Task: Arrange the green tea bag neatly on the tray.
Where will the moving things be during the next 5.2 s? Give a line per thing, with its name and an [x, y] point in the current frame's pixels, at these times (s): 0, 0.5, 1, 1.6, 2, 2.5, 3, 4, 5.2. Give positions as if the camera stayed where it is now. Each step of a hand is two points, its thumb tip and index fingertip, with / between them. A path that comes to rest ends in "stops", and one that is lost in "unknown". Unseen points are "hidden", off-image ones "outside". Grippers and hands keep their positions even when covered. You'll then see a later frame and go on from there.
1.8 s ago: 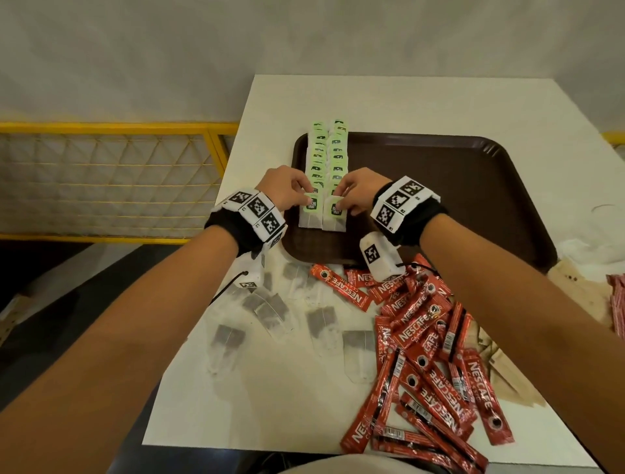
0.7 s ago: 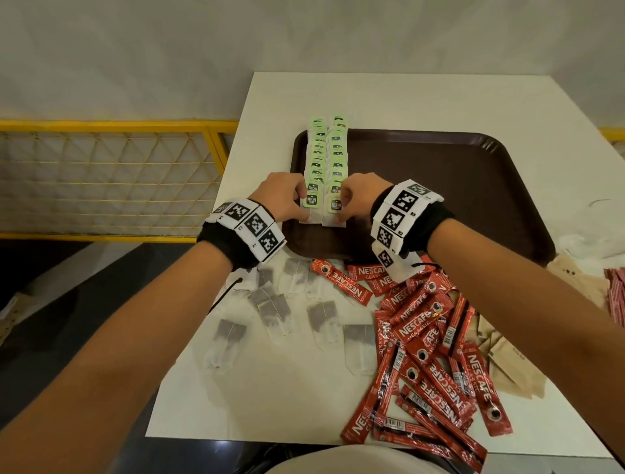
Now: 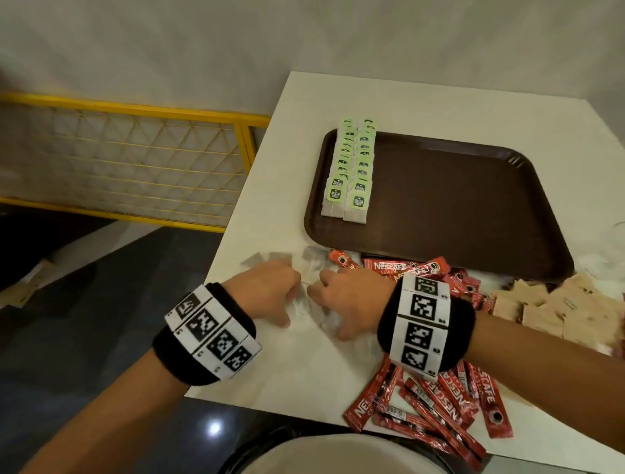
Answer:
green tea bag: [295, 305] [305, 300] [309, 292] [315, 288] [318, 246] [322, 206] [329, 207] stops
green tea bag: [322, 315] [321, 313] [324, 290] [340, 270] [332, 256] [358, 211] stops
left hand: [291, 317]/[296, 296] [311, 320]/[302, 291] [311, 301]/[301, 299] [313, 305]/[307, 302] [315, 236]/[315, 235] [322, 195]/[324, 189] [333, 195]/[332, 188] [335, 229]/[328, 201] [259, 320]/[256, 290]
right hand: [329, 328]/[311, 295] [322, 317]/[295, 285] [325, 290]/[322, 281] [332, 262]/[338, 262] [331, 248]/[333, 248] [363, 202]/[359, 199] [357, 207]/[358, 198] [357, 230]/[360, 215] [304, 302]/[275, 285]

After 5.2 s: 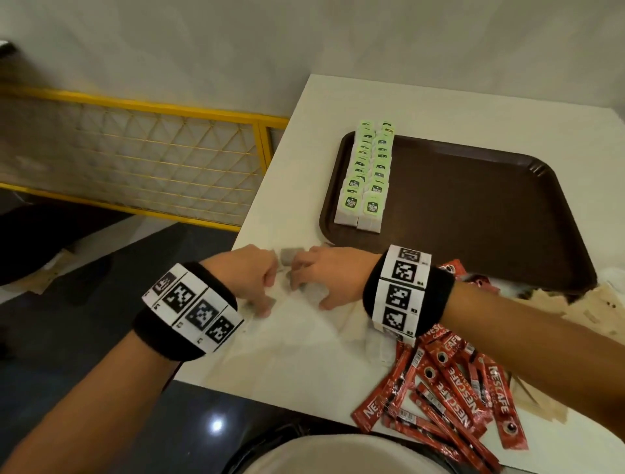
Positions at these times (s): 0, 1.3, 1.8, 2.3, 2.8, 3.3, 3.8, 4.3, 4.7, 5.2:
green tea bag: [256, 310] [293, 244] [334, 206] [349, 214] stops
green tea bag: [297, 284] [331, 237] [366, 220] [390, 222] [370, 217] stops
left hand: [271, 316]/[270, 286] [308, 227]/[304, 224] [332, 200]/[336, 206] [353, 201]/[357, 196] [346, 208]/[356, 196] [345, 229]/[341, 202] [344, 234]/[344, 205] [347, 234]/[346, 202] [325, 221]/[321, 197] [292, 297]/[300, 260]
right hand: [317, 301]/[289, 282] [343, 222]/[324, 223] [370, 214]/[363, 204] [383, 214]/[384, 206] [371, 214]/[371, 203] [365, 221]/[378, 205] [365, 235]/[375, 211] [367, 234]/[374, 210] [353, 240]/[357, 219] [339, 291]/[342, 259]

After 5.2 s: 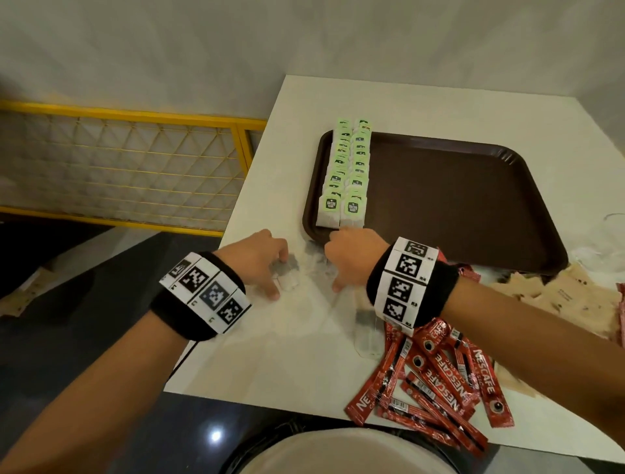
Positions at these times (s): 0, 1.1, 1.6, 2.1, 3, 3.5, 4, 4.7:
green tea bag: [285, 271] [293, 269] [303, 253] [294, 235] [327, 213] stops
green tea bag: [325, 268] [318, 260] [337, 256] [340, 251] [353, 216] [353, 221] [351, 221] hidden
red Nescafe coffee stick: hidden [329, 273] [345, 275] [368, 277] stops
left hand: [280, 298]/[286, 261] [286, 269]/[290, 249] [293, 258]/[300, 248] [296, 217]/[299, 221] [316, 203]/[334, 199] [333, 212]/[345, 198] [331, 236]/[329, 213] [318, 242]/[313, 224]
right hand: [326, 288]/[327, 256] [330, 284]/[317, 255] [335, 251]/[328, 241] [340, 255]/[353, 249] [357, 222]/[351, 205] [355, 226]/[359, 207] [348, 241]/[358, 223] [332, 234]/[337, 230]

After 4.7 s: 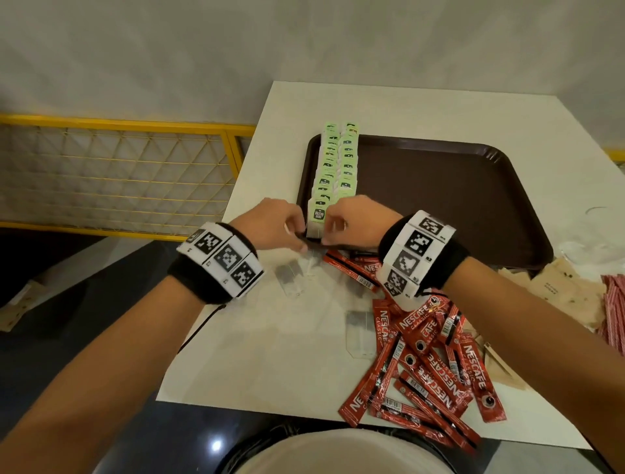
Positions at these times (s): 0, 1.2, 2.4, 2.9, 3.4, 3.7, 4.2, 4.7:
green tea bag: [290, 277] [277, 254] [302, 217] [317, 223] [322, 222] [322, 220] stops
green tea bag: [355, 287] hidden [336, 221] [340, 226] stops
left hand: [307, 245]/[303, 228] [278, 250]/[277, 252] [301, 206]/[310, 201] [317, 225]/[322, 200] [320, 233]/[318, 218] [320, 230]/[318, 216] [321, 228]/[319, 214] [357, 318]/[359, 305]
right hand: [321, 236]/[326, 232] [294, 257]/[296, 246] [332, 211]/[327, 209] [340, 226]/[333, 205] [339, 236]/[340, 225] [338, 233]/[338, 222] [337, 235]/[346, 220] [354, 261]/[354, 252]

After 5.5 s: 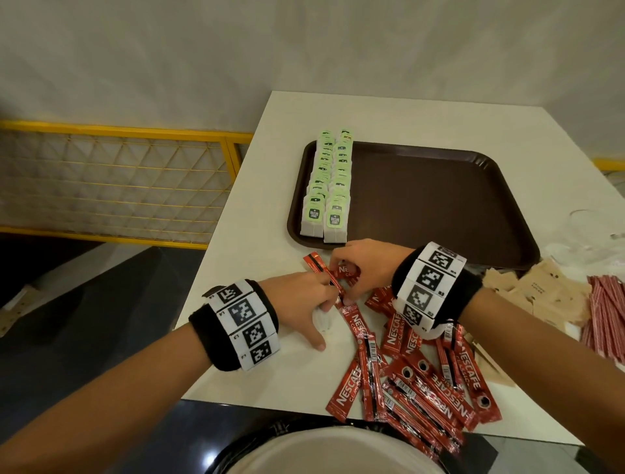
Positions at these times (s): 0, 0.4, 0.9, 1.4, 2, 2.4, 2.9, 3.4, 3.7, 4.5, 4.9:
green tea bag: [323, 318] [315, 286] [303, 243] [293, 231] [312, 230] [307, 218] [313, 216] [312, 223] stops
green tea bag: hidden hidden [330, 277] [330, 271] [335, 216] [327, 213] [342, 219] [336, 227] stops
red Nescafe coffee stick: [325, 275] [326, 273] [306, 288] stops
left hand: [327, 344]/[325, 309] [320, 310]/[318, 302] [295, 233]/[295, 233] [283, 215]/[292, 207] [317, 198]/[320, 215] [315, 195]/[314, 201] [307, 212]/[320, 206] [305, 224]/[316, 221] [319, 236]/[317, 218] [317, 216]/[308, 187] [323, 211]/[306, 186]
right hand: [340, 302]/[328, 269] [331, 297]/[323, 257] [335, 304]/[319, 259] [330, 269]/[335, 258] [316, 222]/[322, 212] [319, 211]/[318, 185] [337, 212]/[340, 208] [332, 232]/[339, 212] [329, 235]/[341, 216] [333, 218]/[348, 204] [340, 213]/[332, 190]

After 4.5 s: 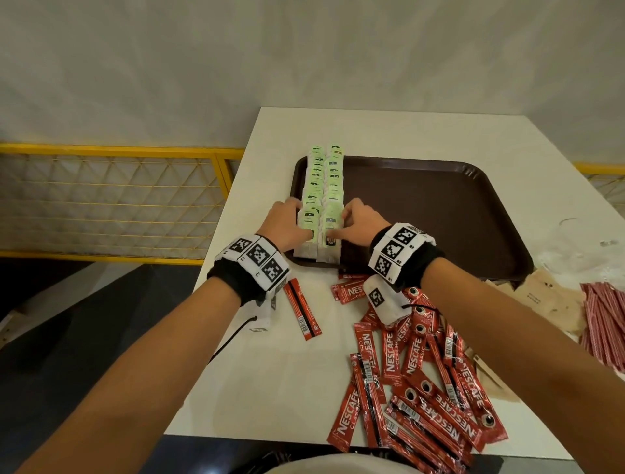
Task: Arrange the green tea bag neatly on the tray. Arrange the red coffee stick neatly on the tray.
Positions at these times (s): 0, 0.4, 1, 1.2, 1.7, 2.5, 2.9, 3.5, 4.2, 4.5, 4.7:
small bunch of red coffee sticks: [369, 401] [369, 401] [369, 401] [369, 401] [369, 401] [369, 401] [369, 401] [369, 401] [366, 417] [355, 396] [350, 370]
bunch of red coffee sticks: [428, 434] [428, 434] [428, 434] [428, 434] hidden hidden hidden hidden [416, 445] [402, 449] [408, 439]
left hand: [311, 234]/[301, 205] [317, 229]/[299, 203] [313, 205]/[302, 199] [315, 182]/[317, 191] [315, 157]/[316, 174] [320, 134]/[321, 159] [322, 129]/[317, 160] [311, 121]/[304, 133] [354, 416]/[389, 387] [359, 400]/[381, 364] [356, 379]/[370, 347]
right hand: [327, 235]/[341, 220] [334, 229]/[325, 206] [331, 210]/[346, 195] [333, 176]/[353, 180] [343, 159]/[353, 169] [333, 138]/[342, 155] [334, 135]/[344, 152] [374, 112]/[368, 122] [405, 445]/[391, 399] [393, 439]/[382, 395] [391, 420]/[388, 384]

